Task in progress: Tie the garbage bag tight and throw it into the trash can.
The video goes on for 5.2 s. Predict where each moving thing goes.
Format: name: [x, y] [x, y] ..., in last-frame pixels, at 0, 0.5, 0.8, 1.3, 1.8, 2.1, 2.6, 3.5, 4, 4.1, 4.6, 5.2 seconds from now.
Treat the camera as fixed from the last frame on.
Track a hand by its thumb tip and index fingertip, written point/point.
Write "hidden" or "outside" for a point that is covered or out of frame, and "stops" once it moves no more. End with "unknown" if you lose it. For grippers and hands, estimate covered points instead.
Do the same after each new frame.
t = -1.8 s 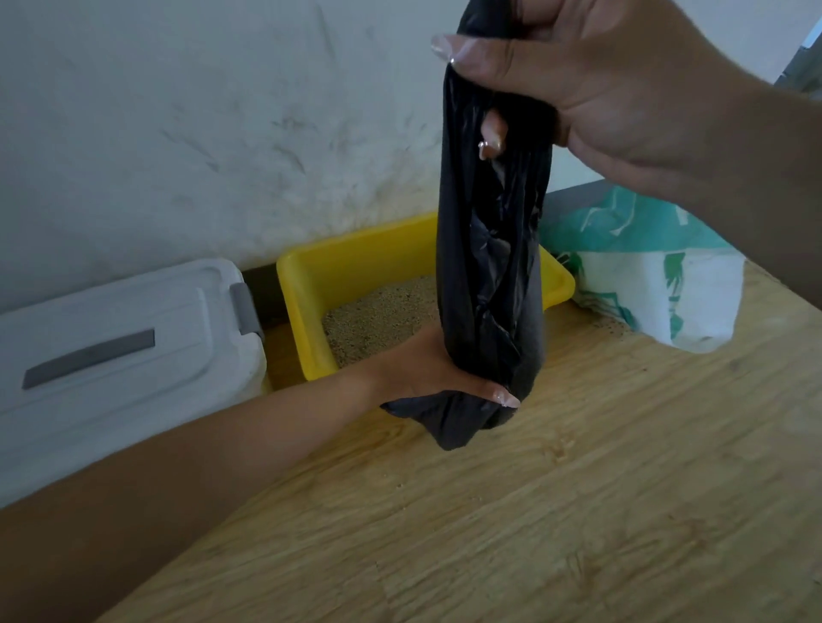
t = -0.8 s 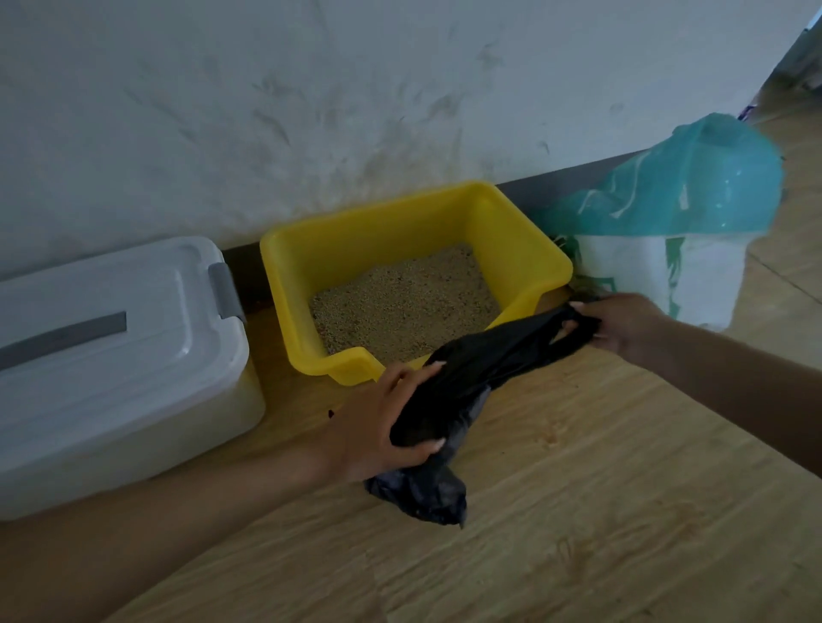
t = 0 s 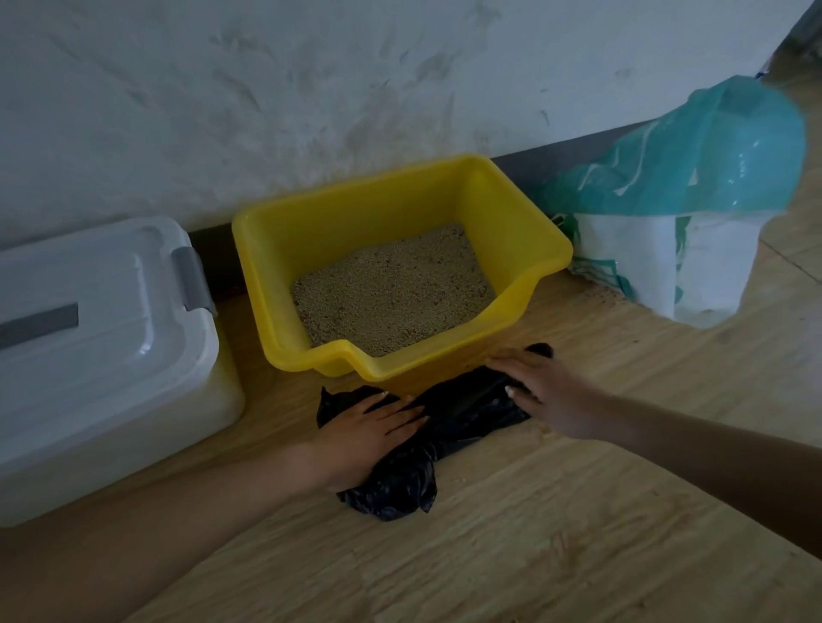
blue plastic scoop: hidden hidden hidden [706, 250] [679, 241] [672, 243] [658, 243] [644, 232] [647, 230] [655, 219] [709, 219] [761, 214]
teal and white cat litter bag: [681, 208] [681, 208] [681, 208] [742, 193] [768, 185] [760, 189] [754, 189] [740, 185] [738, 181] [745, 172] [744, 166] [741, 155]
left hand: [384, 453]/[427, 408] [489, 385]/[502, 356] [536, 319]/[533, 319] [660, 259]/[676, 223] [697, 251]/[695, 232] [683, 240]/[675, 234] [647, 245]/[661, 230] [633, 245]/[650, 223] [640, 237]/[644, 191] [635, 239]/[634, 182] [619, 230]/[609, 172] [650, 239]/[643, 181]
right hand: [506, 386]/[484, 354] [529, 354]/[508, 341] [600, 323]/[576, 312] [729, 230]/[726, 225] [670, 264]/[659, 267] [656, 272]/[648, 275] [635, 272]/[645, 284] [620, 265]/[633, 261] [630, 270]/[631, 274] [637, 265]/[646, 267] [689, 271]/[683, 276] [741, 275]/[740, 282]

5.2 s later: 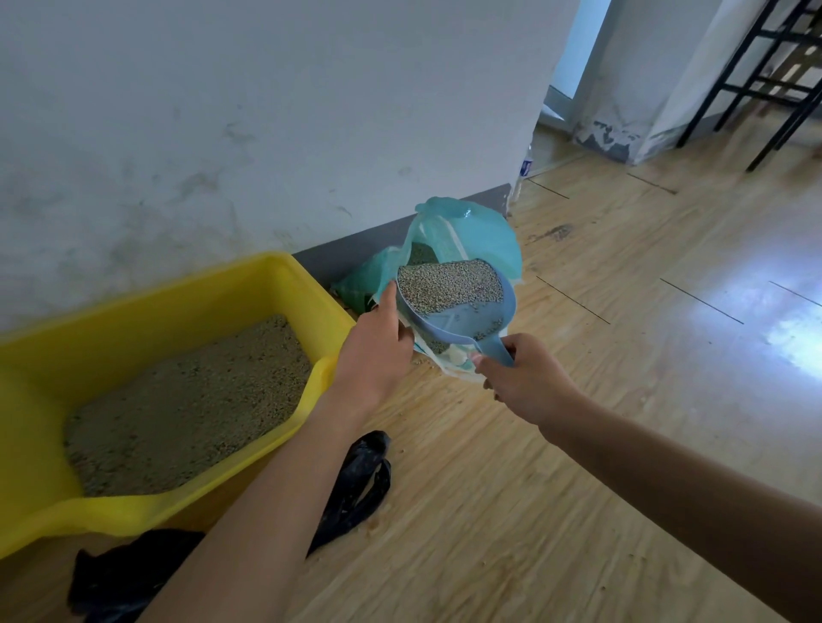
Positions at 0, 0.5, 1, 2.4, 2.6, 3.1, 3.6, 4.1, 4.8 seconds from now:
blue plastic scoop: [456, 301] [472, 296] [414, 293] [160, 418] [152, 428] [160, 433] [172, 434] [191, 386] [351, 295]
teal and white cat litter bag: [443, 251] [448, 280] stops
left hand: [406, 323]/[392, 272] [325, 309]/[340, 305] [284, 324]/[302, 325] [39, 426]/[64, 415] [40, 427]/[65, 416] [41, 424]/[66, 414] [44, 426]/[69, 413] [69, 412]/[93, 399] [317, 333]/[331, 336]
right hand: [473, 348]/[480, 351] [492, 345]/[501, 353] [451, 348]/[457, 350] [205, 443]/[228, 441] [198, 445]/[221, 448] [210, 443]/[227, 444] [224, 430]/[240, 437] [254, 406]/[268, 408] [406, 345]/[406, 353]

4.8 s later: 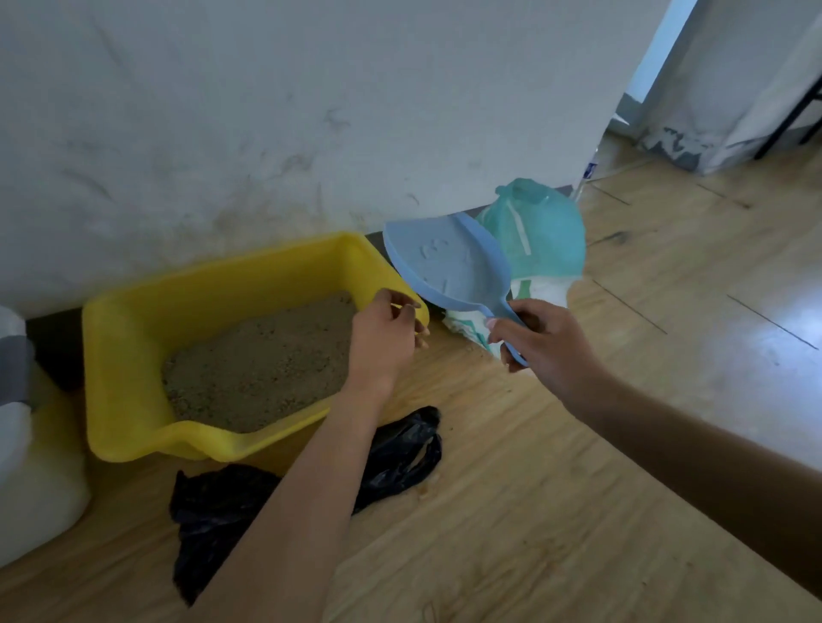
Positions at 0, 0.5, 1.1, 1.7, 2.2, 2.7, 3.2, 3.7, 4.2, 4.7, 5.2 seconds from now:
blue plastic scoop: [452, 266] [549, 269] [525, 301] [493, 318] [485, 324] [491, 314] [504, 297] [517, 299] [529, 296] [538, 275] [466, 268]
teal and white cat litter bag: [529, 251] [499, 274] [523, 270] [516, 270] [517, 272] [515, 271] [517, 262] [517, 258] [517, 252] [499, 273] [518, 269]
left hand: [404, 303]/[416, 307] [508, 324]/[520, 294] [490, 312]/[473, 284] [474, 322]/[460, 282] [472, 320]/[461, 281] [477, 324]/[464, 281] [479, 328]/[456, 280] [478, 326]/[454, 275] [490, 330]/[464, 275] [488, 328]/[461, 278] [450, 328]/[451, 298]
right hand: [487, 321]/[487, 327] [579, 320]/[570, 327] [550, 333]/[541, 345] [515, 313]/[524, 318] [502, 328]/[502, 328] [503, 330]/[502, 331] [510, 326]/[512, 342] [534, 335]/[539, 349] [552, 339]/[557, 350] [566, 322]/[572, 334] [499, 319]/[508, 329]

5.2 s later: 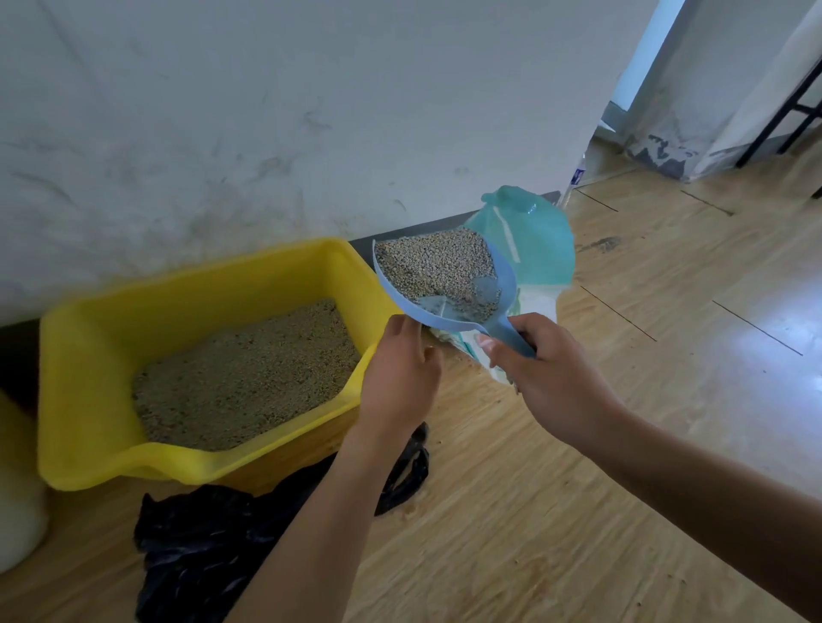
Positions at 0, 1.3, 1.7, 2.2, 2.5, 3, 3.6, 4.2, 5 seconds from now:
blue plastic scoop: [444, 279] [259, 353] [258, 369] [249, 406] [252, 418] [276, 367] [340, 314] [501, 253] [503, 306]
left hand: [430, 341]/[431, 309] [167, 372]/[190, 380] [165, 373]/[188, 378] [159, 377]/[186, 378] [160, 376]/[187, 376] [170, 364]/[185, 356] [265, 342]/[272, 338] [385, 317]/[392, 313] [449, 331]/[459, 327]
right hand: [480, 332]/[489, 342] [292, 371]/[311, 378] [287, 392]/[305, 399] [277, 419]/[300, 425] [283, 408]/[303, 417] [303, 381]/[329, 386] [388, 365]/[396, 381] [527, 344]/[515, 347] [519, 334]/[517, 342]

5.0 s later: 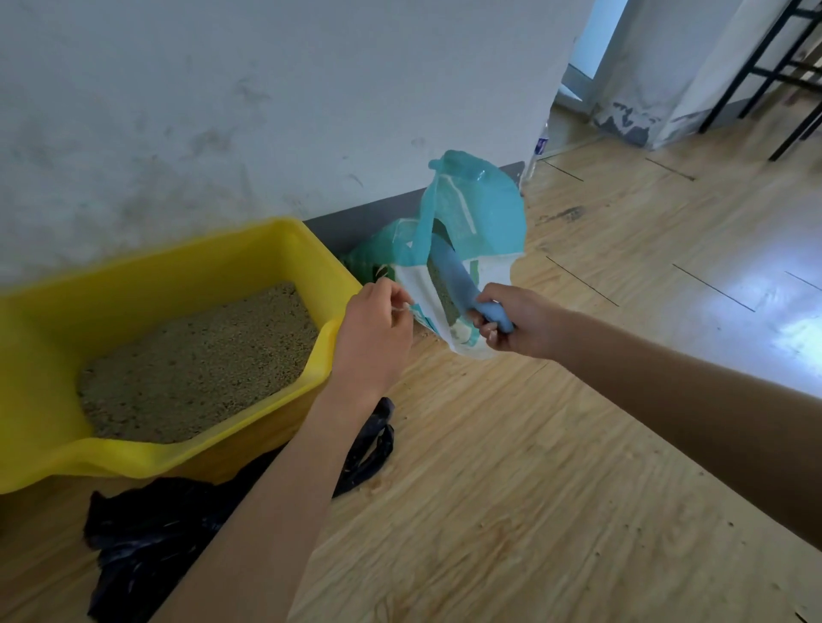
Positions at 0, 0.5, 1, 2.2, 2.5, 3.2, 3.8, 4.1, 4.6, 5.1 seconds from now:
black garbage bag: [199, 516] [199, 516] [199, 516] [199, 516] [199, 516] [203, 517] [256, 509] [251, 500] [246, 497] [183, 494]
blue plastic scoop: [455, 276] [455, 305] [459, 292] [452, 286] stops
left hand: [399, 304]/[410, 300] [369, 318]/[377, 314] [349, 331]/[358, 326] [304, 331]/[319, 336] [317, 361]/[329, 367] [357, 429]/[347, 409] [326, 390]/[336, 398] [317, 388]/[333, 391] [321, 389]/[315, 389] [308, 386]/[320, 378]
right hand: [474, 304]/[472, 312] [442, 298]/[433, 299] [451, 280]/[450, 287] [374, 293]/[355, 304] [363, 343]/[347, 352] [384, 418]/[392, 414] [376, 438]/[382, 446] [383, 415]/[379, 417] [349, 400]/[344, 402] [325, 392]/[322, 393]

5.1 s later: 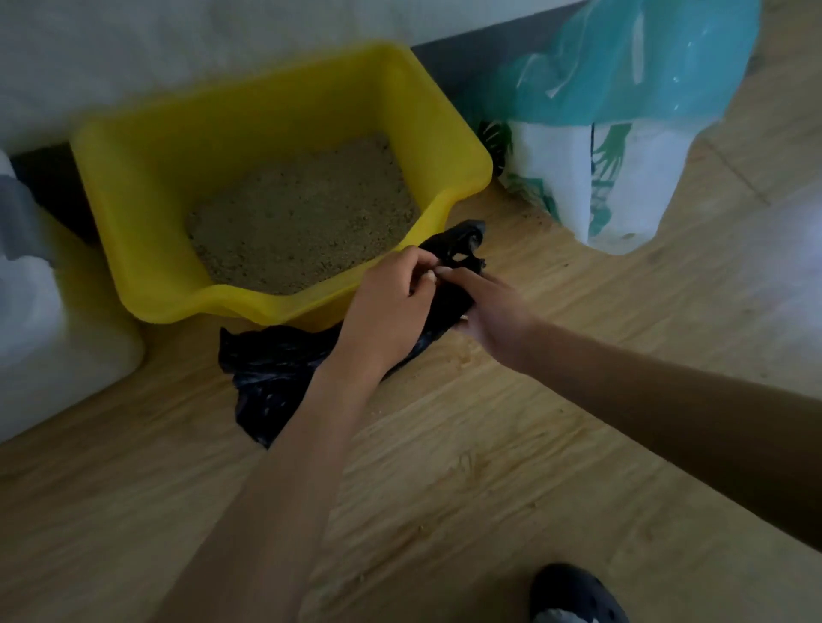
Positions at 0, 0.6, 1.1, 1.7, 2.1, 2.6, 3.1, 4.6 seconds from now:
black garbage bag: [321, 353] [386, 294] [300, 210] hidden hidden hidden hidden hidden
left hand: [430, 263]/[439, 254] [388, 204]/[405, 210] outside/[344, 71] unknown
right hand: [437, 270]/[429, 269] [398, 227]/[387, 223] unknown

